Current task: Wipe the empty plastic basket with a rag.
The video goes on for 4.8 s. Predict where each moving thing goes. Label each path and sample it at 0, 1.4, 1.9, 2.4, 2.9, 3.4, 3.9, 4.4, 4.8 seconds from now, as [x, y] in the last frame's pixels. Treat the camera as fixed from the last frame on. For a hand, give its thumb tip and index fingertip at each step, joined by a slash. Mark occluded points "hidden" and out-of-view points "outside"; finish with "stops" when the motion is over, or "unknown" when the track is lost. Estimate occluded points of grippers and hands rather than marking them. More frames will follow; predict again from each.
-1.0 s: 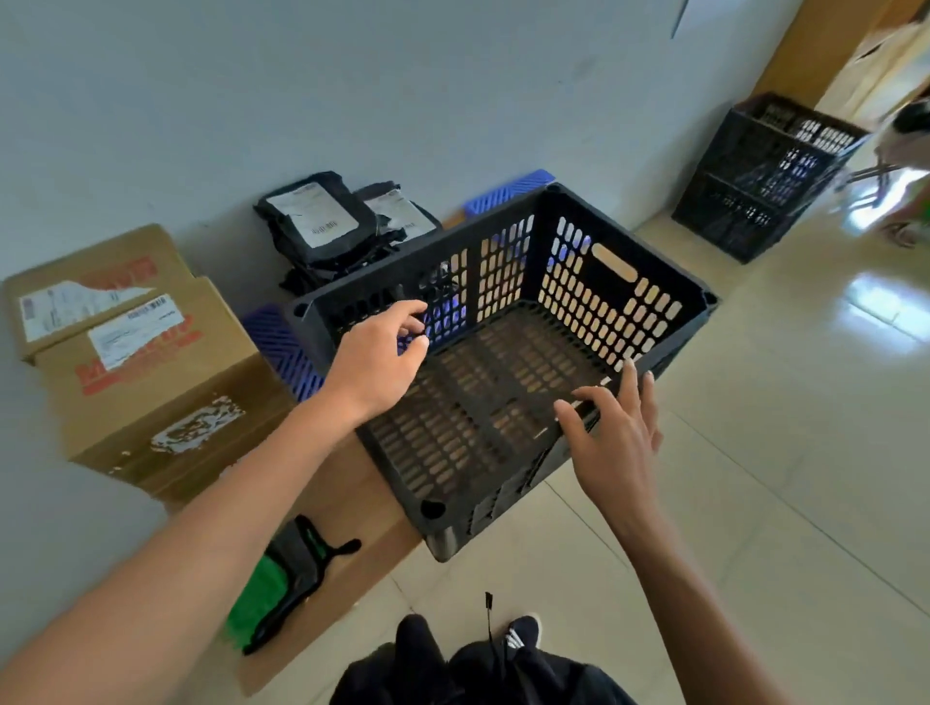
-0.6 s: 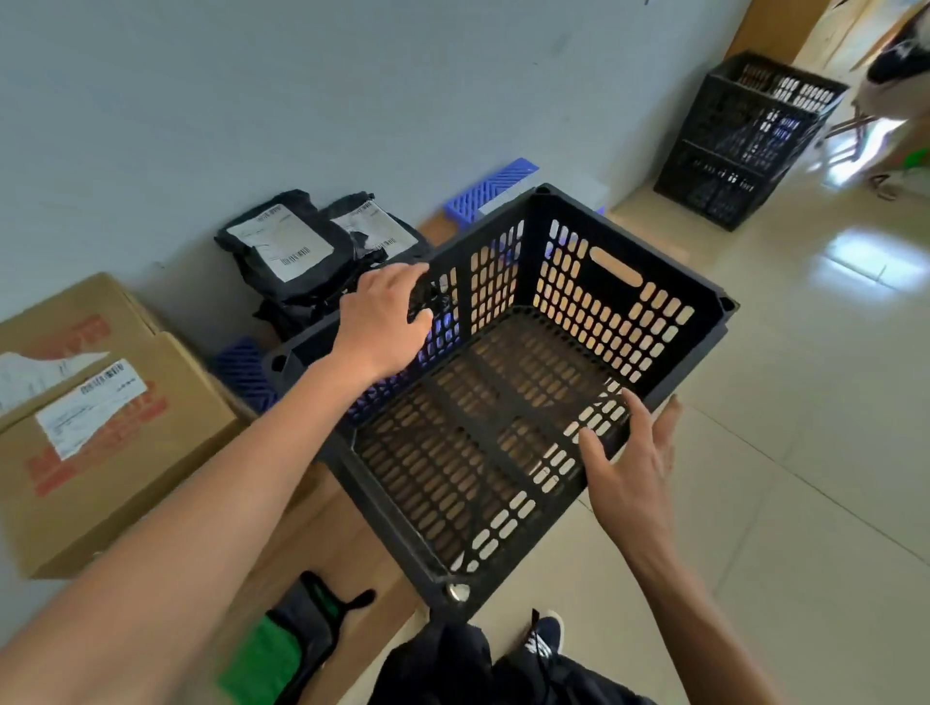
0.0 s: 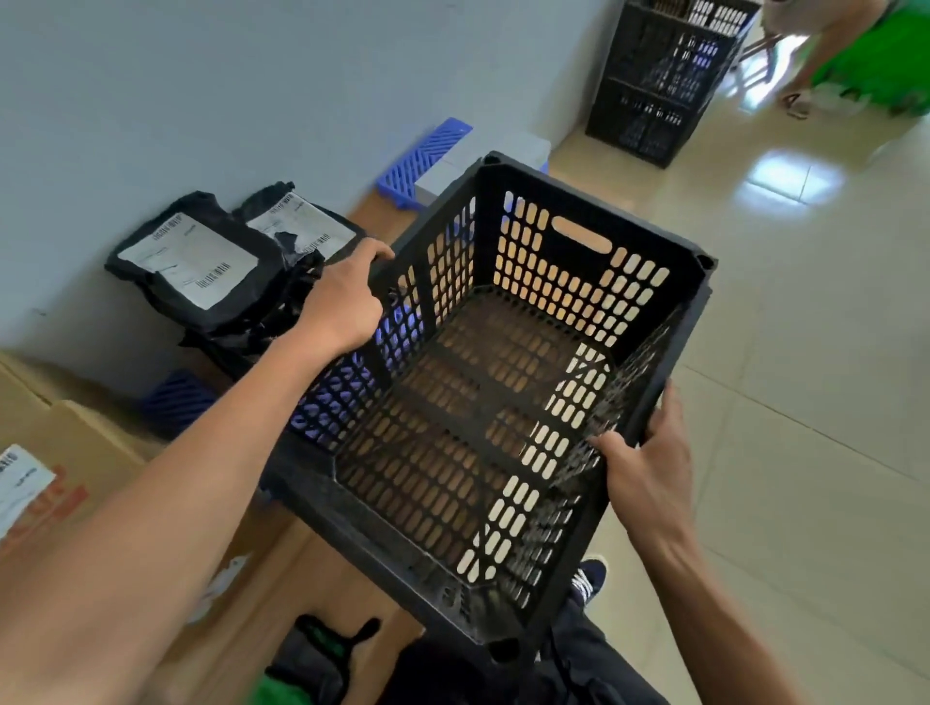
black plastic basket: [487, 407] [876, 319] outside outside [920, 20] outside outside outside outside
left hand: [357, 297]/[390, 258] [815, 226]/[822, 200] [876, 122]/[885, 98] [929, 35]/outside outside outside outside outside outside
right hand: [603, 433]/[639, 371] outside outside outside outside outside outside outside outside

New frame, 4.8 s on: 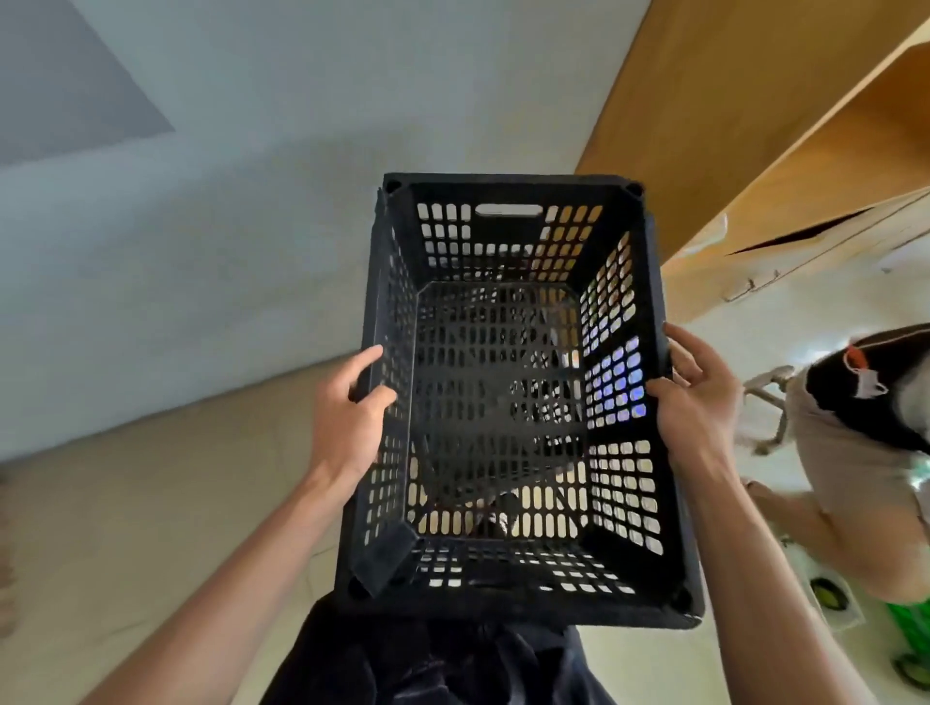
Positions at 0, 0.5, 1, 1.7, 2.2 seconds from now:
black plastic basket: [509, 400] [513, 338] [506, 331] [508, 330] [511, 341]
left hand: [388, 392]/[381, 345] [407, 372]/[388, 328] [412, 353]/[380, 315] [413, 380]/[402, 341] [428, 421]/[416, 388]
right hand: [647, 395]/[662, 329] [625, 309]/[614, 257] [617, 304]/[603, 258] [619, 305]/[621, 255] [630, 360]/[636, 302]

